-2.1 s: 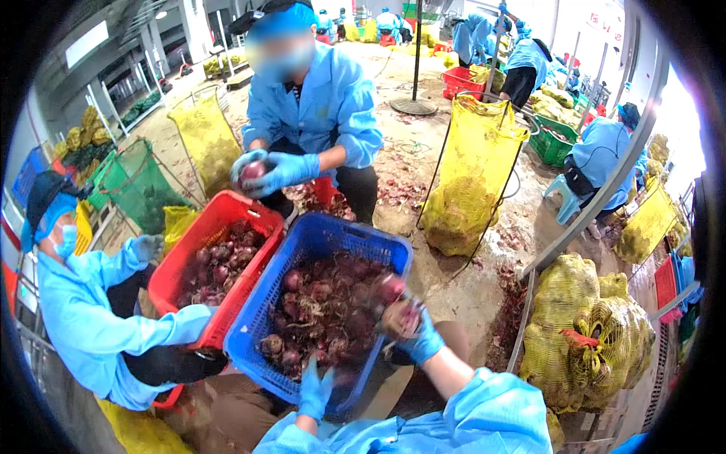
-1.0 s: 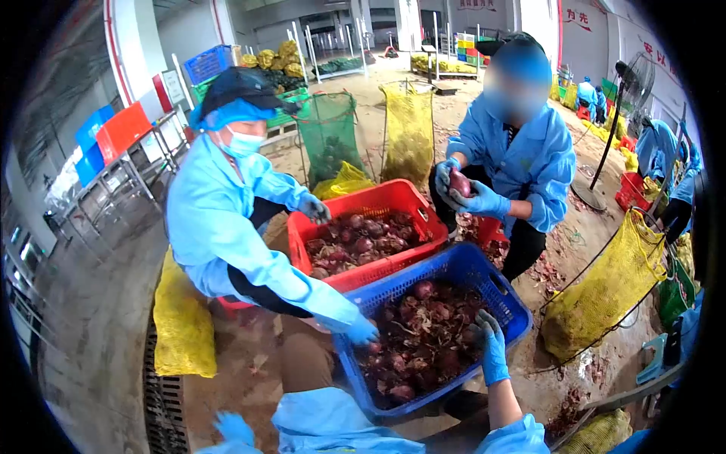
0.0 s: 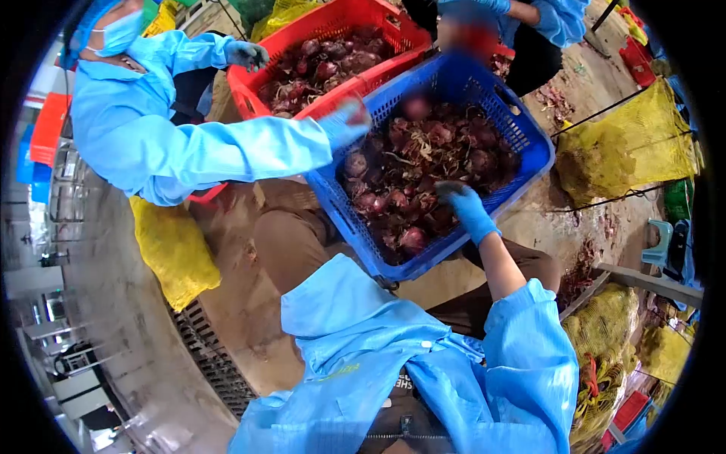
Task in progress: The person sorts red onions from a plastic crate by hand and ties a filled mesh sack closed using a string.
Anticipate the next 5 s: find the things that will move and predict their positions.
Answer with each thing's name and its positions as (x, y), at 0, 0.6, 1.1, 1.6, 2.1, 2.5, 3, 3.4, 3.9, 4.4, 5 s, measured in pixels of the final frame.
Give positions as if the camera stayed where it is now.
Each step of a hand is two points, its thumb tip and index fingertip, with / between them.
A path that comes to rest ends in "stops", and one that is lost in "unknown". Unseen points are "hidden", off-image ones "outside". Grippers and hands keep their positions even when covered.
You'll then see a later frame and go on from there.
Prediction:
large glossy purple onion: (413, 239) (404, 207) (400, 224) (535, 158) (553, 168) (542, 165) (450, 209) (451, 223) (444, 218) (458, 199) (463, 193)
pale pink onion: hidden hidden hidden hidden (390, 204) (399, 192) (402, 189) (408, 191) (415, 191) (402, 176) (412, 185)
left hand: (294, 348)/(288, 344) (215, 224)/(203, 204) (411, 250)/(393, 194) (380, 195)/(381, 183) (399, 216)/(385, 218) (395, 185)/(403, 181) (379, 169)/(404, 165) (392, 172)/(408, 171) (409, 173)/(414, 170) (382, 157)/(398, 150) (403, 176)/(409, 153)
right hand: (445, 190)/(436, 181) (416, 189)/(400, 197) (402, 235)/(415, 194) (559, 159)/(544, 144) (577, 172)/(560, 158) (569, 167)/(550, 151) (466, 183)/(440, 178) (463, 191)/(434, 186) (460, 190)/(436, 187) (474, 171)/(451, 173) (479, 170)/(455, 169)

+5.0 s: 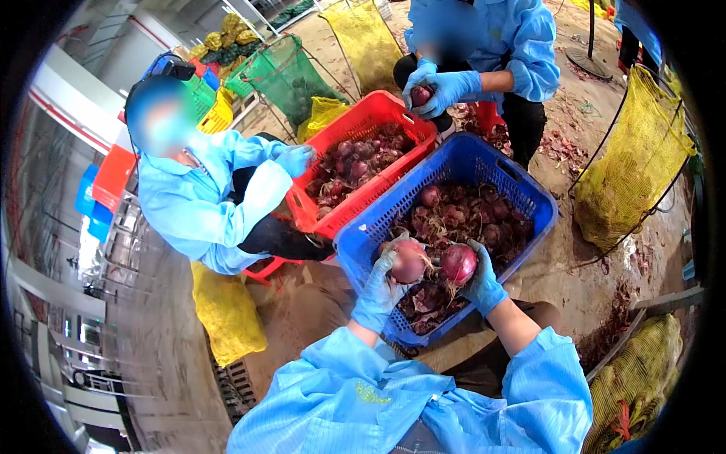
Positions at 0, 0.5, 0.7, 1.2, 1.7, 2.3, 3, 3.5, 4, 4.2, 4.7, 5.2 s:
large glossy purple onion: (458, 263) (459, 263) (461, 262) (463, 264) (464, 265) (478, 254) hidden hidden hidden hidden hidden hidden
pale pink onion: (406, 260) (399, 262) (397, 262) (401, 267) (396, 268) (400, 274) (427, 272) (662, 117) hidden hidden hidden hidden
left hand: (390, 252)/(403, 236) (390, 260)/(396, 240) (400, 266)/(390, 240) (389, 270)/(392, 243) (399, 280)/(389, 247) (383, 260)/(401, 256) (412, 257)/(425, 252) (419, 271)/(412, 258) (406, 297)/(400, 277) (396, 293)/(394, 279) stops
right hand: (472, 241)/(452, 244) (474, 240)/(455, 243) (476, 240)/(457, 243) (478, 242)/(460, 243) (481, 241)/(462, 243) (502, 245)/(486, 233) (494, 251)/(490, 218) (649, 107)/(664, 91) (498, 258)/(493, 242) (472, 277)/(475, 270) (461, 268)/(479, 264) (447, 294)/(461, 277)

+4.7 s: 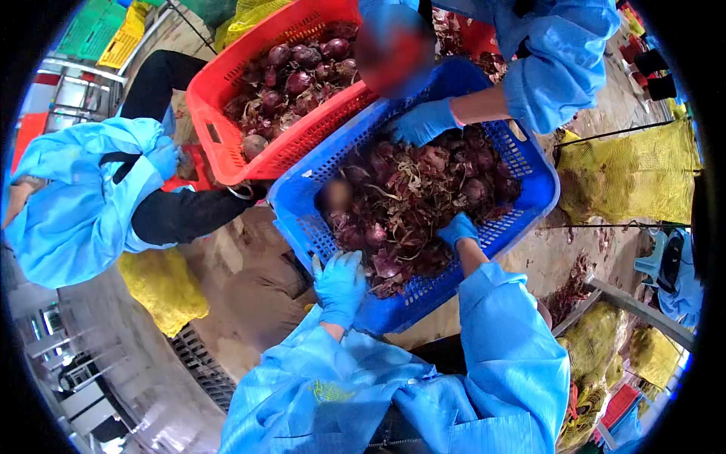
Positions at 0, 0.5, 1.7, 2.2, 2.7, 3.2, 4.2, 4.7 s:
pinkish red onion: hidden hidden (373, 289) (487, 268) hidden hidden hidden hidden
left hand: (359, 268)/(359, 253) (360, 266)/(357, 252) (360, 286)/(364, 265) (385, 286)/(388, 262) (355, 262)/(345, 237) (336, 253)/(327, 230) (336, 255)/(327, 233) (337, 254)/(330, 237)
right hand: (434, 227)/(452, 220) (415, 257)/(429, 233) (450, 244)/(455, 231) (500, 280)/(498, 244) unknown

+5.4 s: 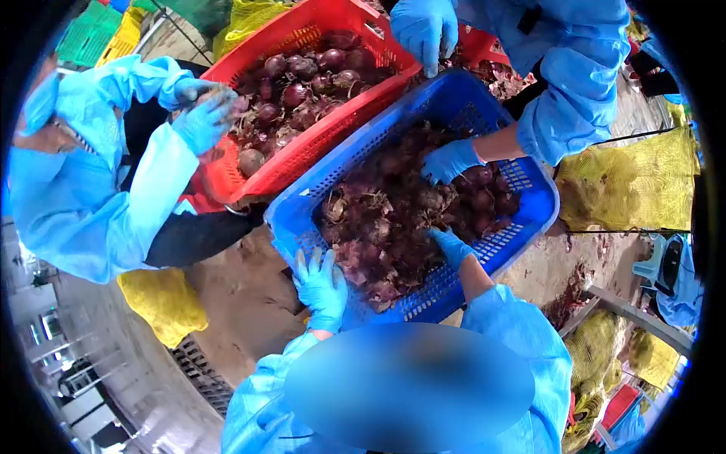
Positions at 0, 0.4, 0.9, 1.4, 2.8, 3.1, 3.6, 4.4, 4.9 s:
red onion with loose skin: hidden (403, 265) (386, 286) (317, 261) (335, 323) (333, 326) (323, 305) hidden hidden
round red onion: hidden hidden hidden hidden (385, 303) (373, 323) (380, 305) (482, 287) hidden
left hand: (336, 271)/(331, 253) (339, 270)/(329, 249) (386, 304)/(378, 269) (303, 261)/(301, 241) (336, 312)/(351, 297) (331, 311)/(351, 296) (294, 288)/(324, 287) (369, 304)/(366, 279) (367, 301)/(368, 291)
right hand: (424, 231)/(428, 230) (425, 248)/(397, 247) (412, 270)/(391, 261) (432, 268)/(442, 253) (394, 313)/(389, 275) (398, 316)/(358, 301) (386, 290)/(360, 272) (487, 295)/(487, 274) unknown

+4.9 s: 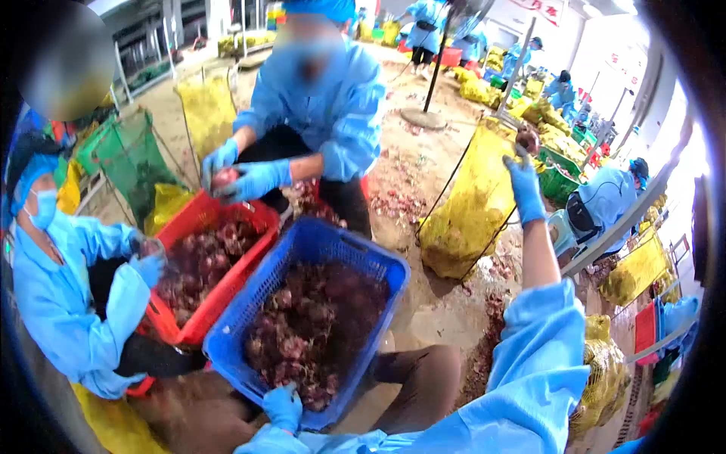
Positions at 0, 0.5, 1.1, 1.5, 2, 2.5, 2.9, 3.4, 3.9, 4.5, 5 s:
red onion with dry skin: hidden hidden hidden (313, 323) (291, 338) (190, 242) (192, 273) hidden hidden hidden hidden
left hand: (296, 394)/(294, 387) (296, 392)/(295, 389) (296, 392)/(294, 383) (296, 393)/(295, 386) (297, 393)/(296, 392) (294, 394)/(294, 394) (297, 395)/(295, 388) (296, 393)/(294, 392) (300, 396)/(299, 397) stops
right hand: (503, 158)/(512, 147) (332, 353)/(329, 346) (313, 308)/(318, 289) (296, 323)/(299, 306) (269, 352)/(268, 318) (225, 244)/(225, 231) (283, 361)/(292, 337) (285, 339)/(280, 329) (240, 260)/(228, 258) (254, 353)/(250, 339) (256, 362)/(252, 343)

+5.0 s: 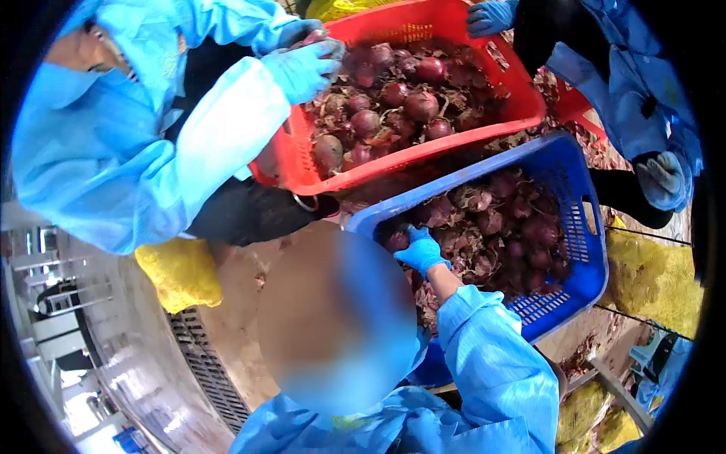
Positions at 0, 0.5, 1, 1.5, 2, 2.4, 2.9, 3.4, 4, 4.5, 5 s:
blue plastic crate: (476, 252) (482, 266) (497, 278) (498, 260) (494, 275) (491, 264) (484, 261) (484, 259) (487, 271) stops
small pale onion: (397, 239) (431, 294) (503, 349) (666, 356) hidden hidden hidden hidden hidden hidden hidden
handful of onion skins: hidden hidden hidden hidden hidden (434, 305) (526, 208) hidden hidden hidden hidden
smooth dark red onion: hidden hidden hidden hidden hidden hidden hidden hidden (470, 324) (498, 349) (541, 358)
left hand: (422, 341)/(424, 336) (419, 341)/(419, 340) (426, 339)/(422, 337) (419, 330)/(417, 322) (425, 339)/(424, 335) (423, 336)/(425, 331) (424, 339)/(429, 330) (423, 337)/(425, 330) (423, 335)/(423, 335) (423, 334)/(422, 331) (423, 334)/(418, 332)
right hand: (393, 253)/(401, 223) (457, 282)/(427, 276) (505, 366)/(491, 332) unknown

